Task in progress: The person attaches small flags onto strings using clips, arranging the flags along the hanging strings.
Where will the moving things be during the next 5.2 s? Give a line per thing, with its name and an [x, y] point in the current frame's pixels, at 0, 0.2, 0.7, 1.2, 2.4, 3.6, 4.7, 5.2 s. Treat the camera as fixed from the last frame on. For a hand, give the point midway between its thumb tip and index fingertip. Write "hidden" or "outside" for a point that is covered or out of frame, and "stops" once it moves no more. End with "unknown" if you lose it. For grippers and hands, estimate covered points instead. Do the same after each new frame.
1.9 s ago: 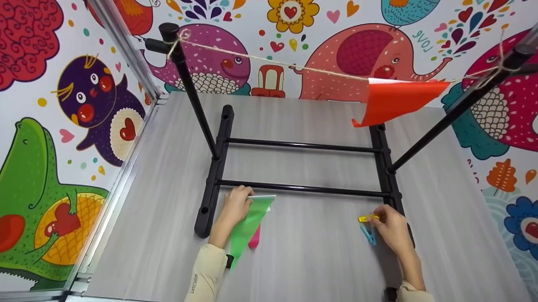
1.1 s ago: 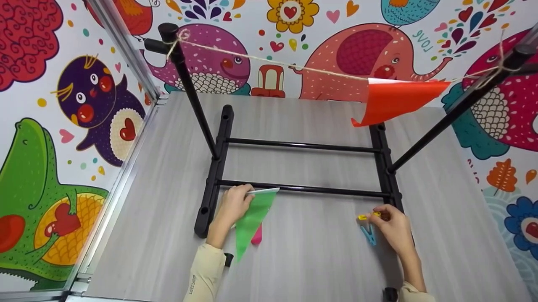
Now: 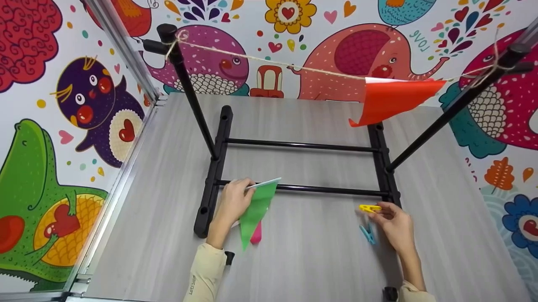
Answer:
green triangular flag: [257, 206] [257, 203] [258, 198] [262, 193] [267, 178] [273, 175] [278, 167] [282, 160]
yellow clothespin: [370, 208] [371, 207] [374, 204] [377, 200] [373, 198] [381, 194] [387, 186] [388, 181]
left hand: [255, 191] [256, 190] [254, 186] [256, 185] [258, 176] [258, 171] [262, 165] [265, 159]
right hand: [373, 214] [374, 214] [375, 210] [377, 208] [374, 205] [386, 202] [393, 194] [395, 191]

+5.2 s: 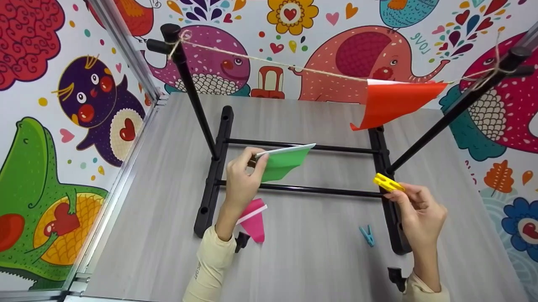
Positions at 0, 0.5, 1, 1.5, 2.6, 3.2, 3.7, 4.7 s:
green triangular flag: [283, 160] [286, 156] [289, 158] [290, 158] [292, 152] [294, 143] [299, 134] [300, 130]
yellow clothespin: [388, 183] [382, 179] [379, 176] [379, 175] [382, 164] [385, 154] [387, 149] [387, 132]
left hand: [266, 159] [274, 155] [275, 157] [276, 158] [272, 147] [273, 141] [277, 138] [281, 128]
right hand: [395, 192] [390, 189] [386, 184] [386, 183] [392, 172] [394, 161] [398, 155] [398, 137]

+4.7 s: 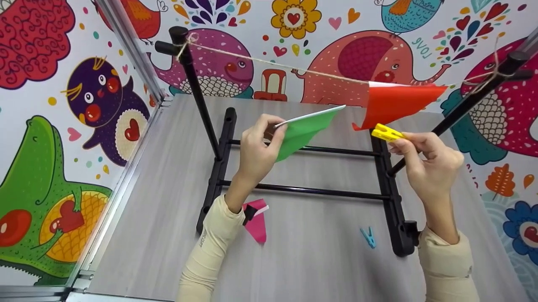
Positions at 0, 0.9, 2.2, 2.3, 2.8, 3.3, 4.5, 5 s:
green triangular flag: [303, 130] [305, 120] [314, 103] [314, 103] [317, 98] stops
yellow clothespin: [388, 133] [388, 124] [386, 99] [384, 97] [377, 84] [370, 79] [358, 82] [355, 84]
left hand: [284, 129] [285, 118] [296, 89] [296, 87] [299, 81] stops
right hand: [399, 138] [399, 130] [401, 105] [399, 102] [390, 89] [382, 81] [365, 80] [361, 82]

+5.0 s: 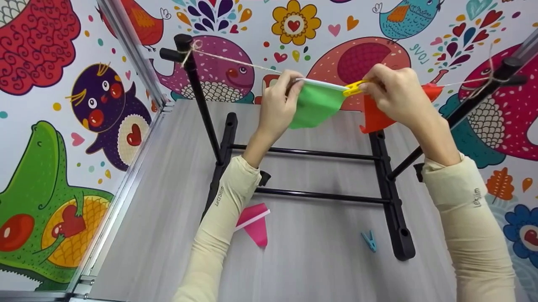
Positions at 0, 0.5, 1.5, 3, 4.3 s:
left hand: [303, 84] [302, 83] [294, 87] [267, 153] [260, 206]
right hand: [361, 88] [362, 84] [372, 82] [371, 149] [356, 216]

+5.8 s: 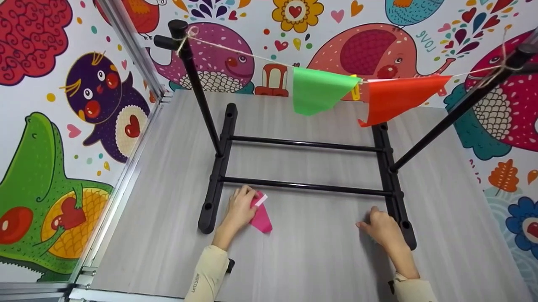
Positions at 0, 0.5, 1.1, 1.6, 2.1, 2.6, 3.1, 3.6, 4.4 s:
pink triangular flag: [258, 213] [258, 214] [257, 214] [255, 213] [252, 211] [261, 206] [255, 200] [258, 192] [253, 192]
blue clothespin: hidden [358, 223] [355, 210] [352, 210] [353, 208] [353, 209] [353, 205] [354, 196] [355, 200]
left hand: [257, 205] [254, 207] [250, 204] [248, 204] [243, 200] [253, 187] [250, 183] [248, 175] [243, 174]
right hand: [364, 226] [355, 216] [357, 208] [355, 207] [356, 209] [355, 208] [355, 207] [357, 201] [359, 202]

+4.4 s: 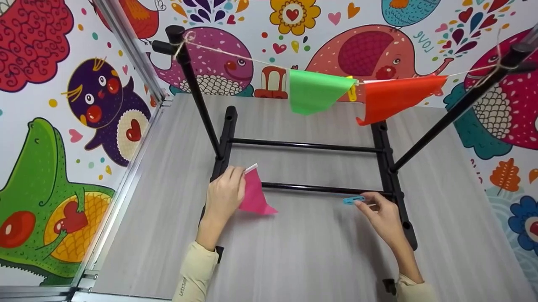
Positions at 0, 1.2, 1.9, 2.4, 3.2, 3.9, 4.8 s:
pink triangular flag: [252, 194] [250, 181] [249, 168] [254, 159] [247, 145] [246, 142] [236, 124]
blue clothespin: [354, 200] [359, 192] [365, 183] [370, 163] [374, 150] [377, 146] [374, 144]
left hand: [242, 176] [236, 168] [233, 160] [234, 151] [225, 143] [224, 133] [219, 112]
right hand: [359, 202] [368, 196] [375, 188] [382, 168] [387, 154] [391, 149] [389, 147]

